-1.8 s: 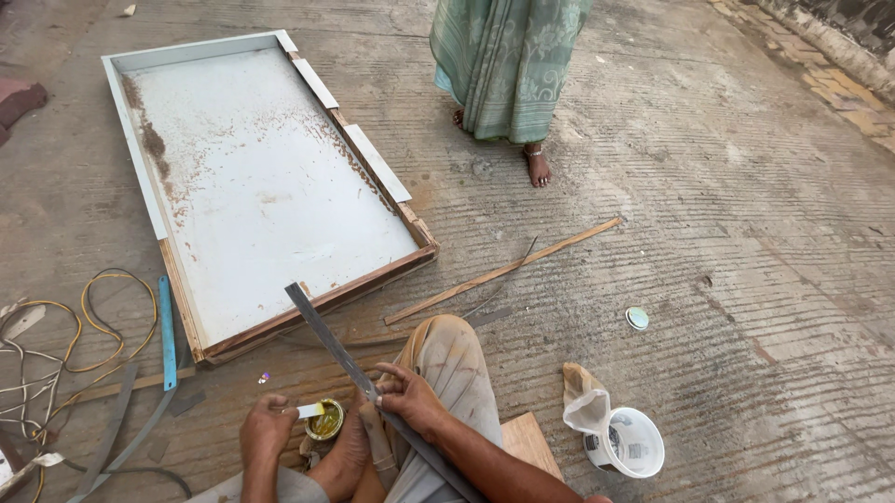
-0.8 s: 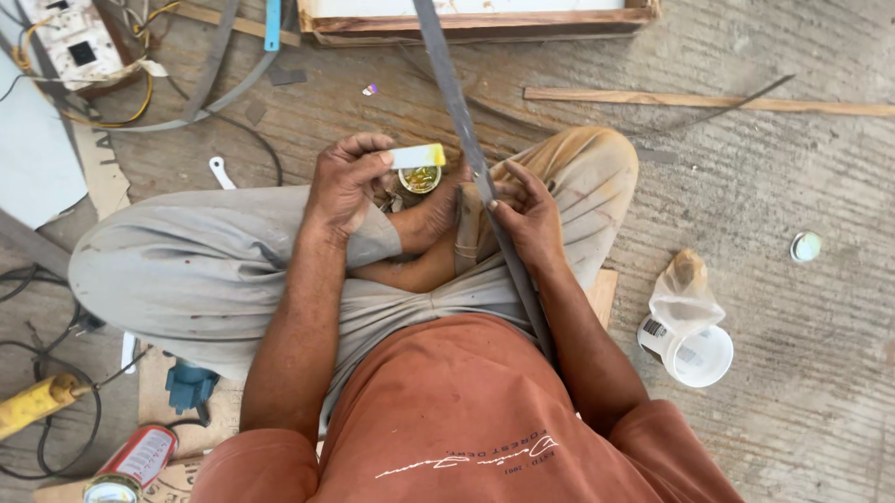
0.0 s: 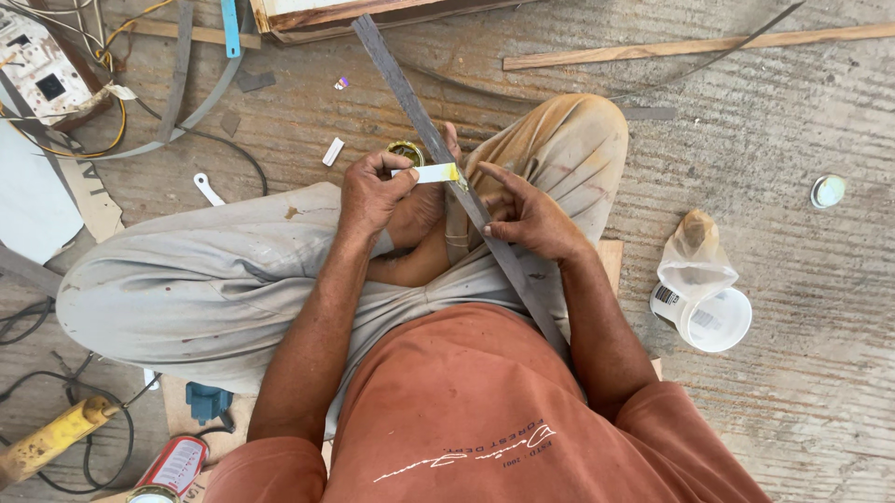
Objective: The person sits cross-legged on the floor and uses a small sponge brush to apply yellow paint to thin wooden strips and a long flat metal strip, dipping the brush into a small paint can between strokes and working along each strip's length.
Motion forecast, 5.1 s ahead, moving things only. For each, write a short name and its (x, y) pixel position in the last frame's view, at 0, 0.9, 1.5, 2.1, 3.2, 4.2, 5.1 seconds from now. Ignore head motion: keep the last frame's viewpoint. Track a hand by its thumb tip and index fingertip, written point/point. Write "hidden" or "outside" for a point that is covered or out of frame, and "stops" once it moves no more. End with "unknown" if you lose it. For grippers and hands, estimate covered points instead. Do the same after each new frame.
long flat dark gray strip: (463, 193) (479, 172) (476, 169) (475, 167) (473, 166) (472, 164) (475, 174)
small white applicator with yellow tip: (432, 173) (454, 168) (461, 204) (436, 147) (420, 95) (455, 155) (465, 181)
left hand: (415, 174)/(410, 167) (444, 191)/(443, 178) (443, 212)/(442, 207) (425, 158)/(415, 140) (409, 109)/(407, 102) (443, 165)/(441, 161) (453, 190)/(451, 184)
right hand: (489, 233)/(483, 164) (501, 211)/(503, 152) (496, 208)/(503, 153) (498, 211)/(498, 154) (496, 215)/(496, 155) (497, 212)/(501, 153) (496, 230)/(503, 160)

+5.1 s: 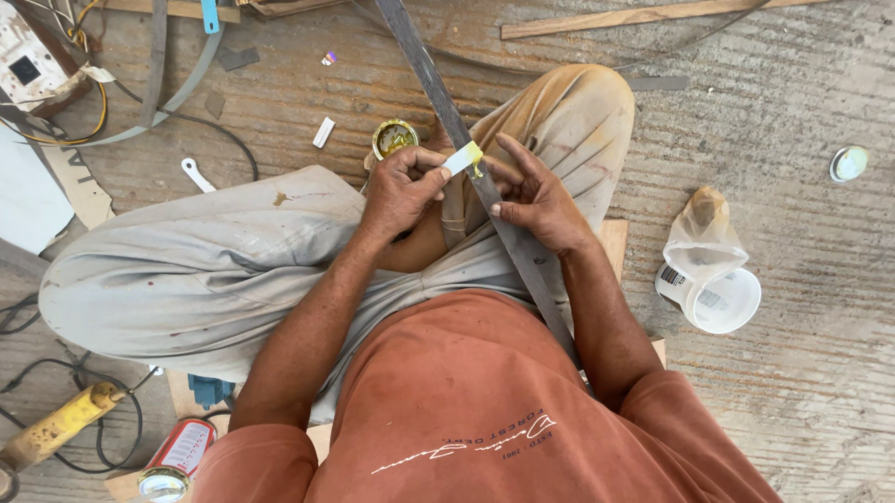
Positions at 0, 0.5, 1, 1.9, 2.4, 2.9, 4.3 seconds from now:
long flat dark gray strip: (470, 154) (472, 156) (472, 154) (482, 169) (486, 175) (488, 185) (482, 193)
small white applicator with yellow tip: (460, 161) (480, 200) (474, 184) (455, 158) (462, 169) (478, 214) (480, 220)
left hand: (447, 171)/(445, 165) (461, 204)/(460, 201) (457, 192)/(456, 186) (441, 171)/(440, 161) (444, 187)/(449, 176) (460, 229)/(468, 223) (465, 225)/(462, 221)
right hand: (493, 213)/(500, 137) (499, 212)/(508, 136) (498, 210)/(512, 136) (497, 216)/(521, 141) (498, 217)/(520, 144) (499, 236)/(523, 157) (506, 266)/(532, 183)

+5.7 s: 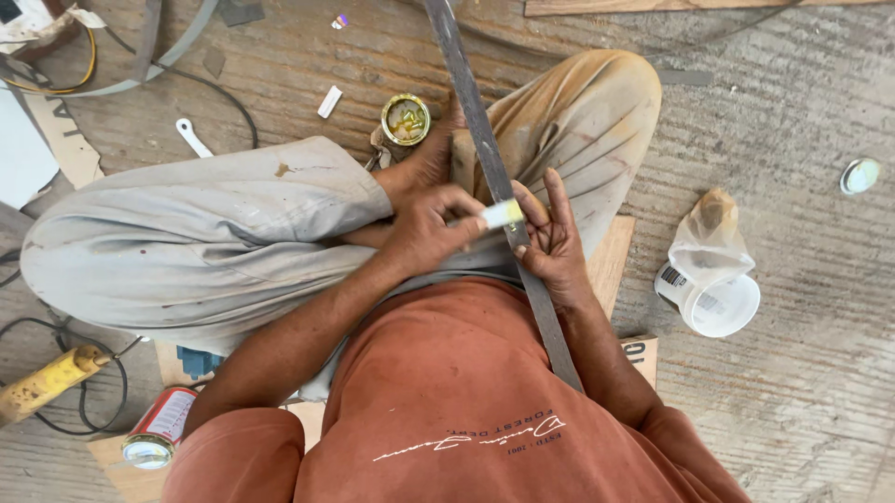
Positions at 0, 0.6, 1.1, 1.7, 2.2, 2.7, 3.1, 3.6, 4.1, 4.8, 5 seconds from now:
long flat dark gray strip: (495, 170) (503, 171) (497, 167) (499, 184) (500, 186) (499, 193) (514, 191) (510, 189) (504, 190) stops
small white applicator with yellow tip: (498, 215) (470, 111) (492, 181) (495, 193) (491, 212) (475, 187) (490, 241) (488, 186) (488, 200) (506, 242) (491, 201)
left hand: (478, 210)/(473, 205) (456, 119)/(454, 113) (480, 187)/(475, 168) (481, 202)/(476, 198) (475, 218)/(467, 215) (461, 198)/(454, 193) (468, 247)/(470, 242) (469, 197)/(467, 190) (473, 211)/(465, 205) (485, 247)/(482, 244) (478, 213)/(471, 210)
right hand: (515, 253)/(551, 169) (521, 248)/(558, 166) (522, 257)/(558, 170) (523, 278)/(556, 190) (523, 276)/(558, 187) (524, 276)/(554, 188) (531, 271)/(565, 186) (533, 274)/(566, 184) (528, 274)/(557, 187) stops

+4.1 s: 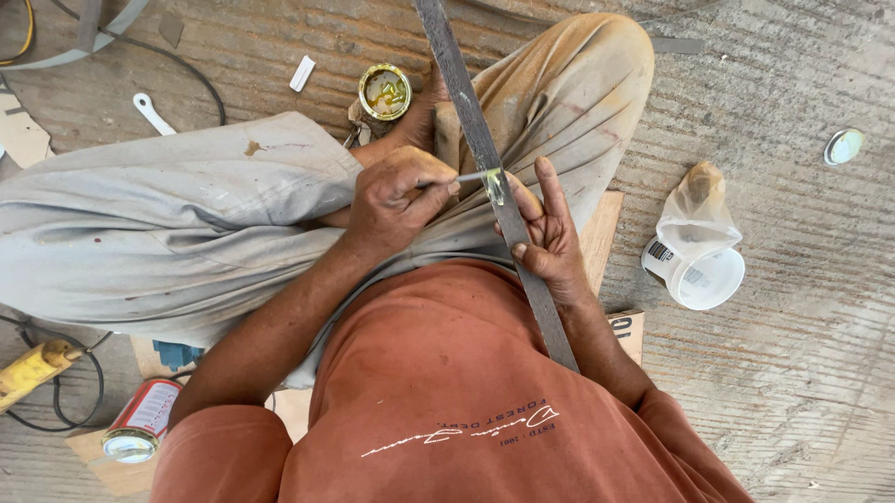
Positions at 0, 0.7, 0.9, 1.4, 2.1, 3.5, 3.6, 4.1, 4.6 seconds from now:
long flat dark gray strip: (489, 165) (489, 163) (487, 164) (488, 165) (489, 164) (544, 131) (536, 128) (536, 106) (507, 103)
small white applicator with yellow tip: (473, 176) (493, 220) (477, 177) (485, 202) (485, 200) hidden hidden (375, 93) (353, 74)
left hand: (458, 188)/(449, 182) (471, 226)/(467, 222) (463, 190)/(455, 186) (473, 207)/(467, 201) (465, 209)/(459, 202) (371, 84)/(379, 88) (376, 85)/(377, 90) (374, 97)/(378, 91) (334, 67)/(329, 59)
right hand: (516, 253)/(545, 161) (513, 253)/(541, 159) (512, 253)/(540, 160) (510, 252)/(539, 159) (520, 264)/(538, 163) (540, 284)/(591, 195) (537, 273)/(586, 184) (529, 251)/(582, 167) (516, 239)/(557, 158)

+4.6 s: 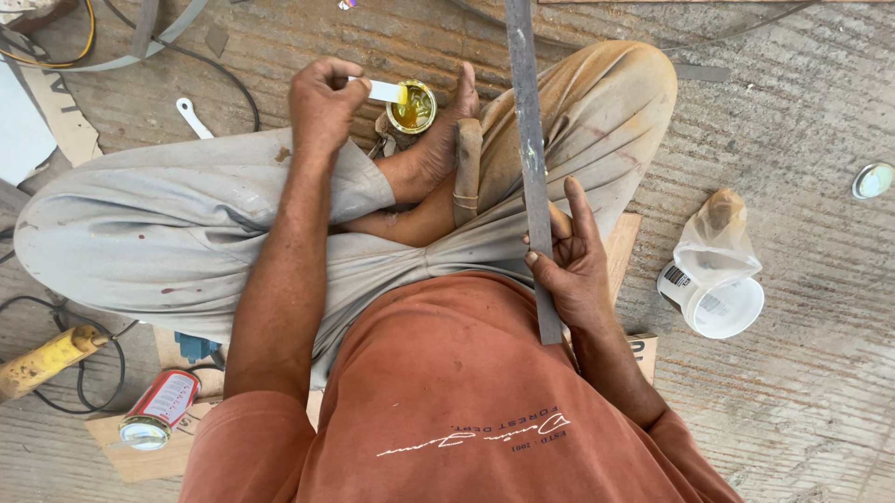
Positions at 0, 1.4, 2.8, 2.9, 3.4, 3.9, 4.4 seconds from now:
long flat dark gray strip: (529, 126) (501, 130) stops
small white applicator with yellow tip: (382, 91) (487, 193) (489, 185) (483, 174) (493, 198) (489, 179) (491, 157)
left hand: (364, 84)/(360, 76) (465, 198)/(461, 193) (474, 187)/(468, 178) (469, 176)/(463, 171) (475, 192)/(472, 188) (475, 183)/(475, 180) (475, 158)/(475, 152)
right hand: (530, 257)/(575, 180) (516, 251)/(555, 187) (513, 254)/(561, 182) stops

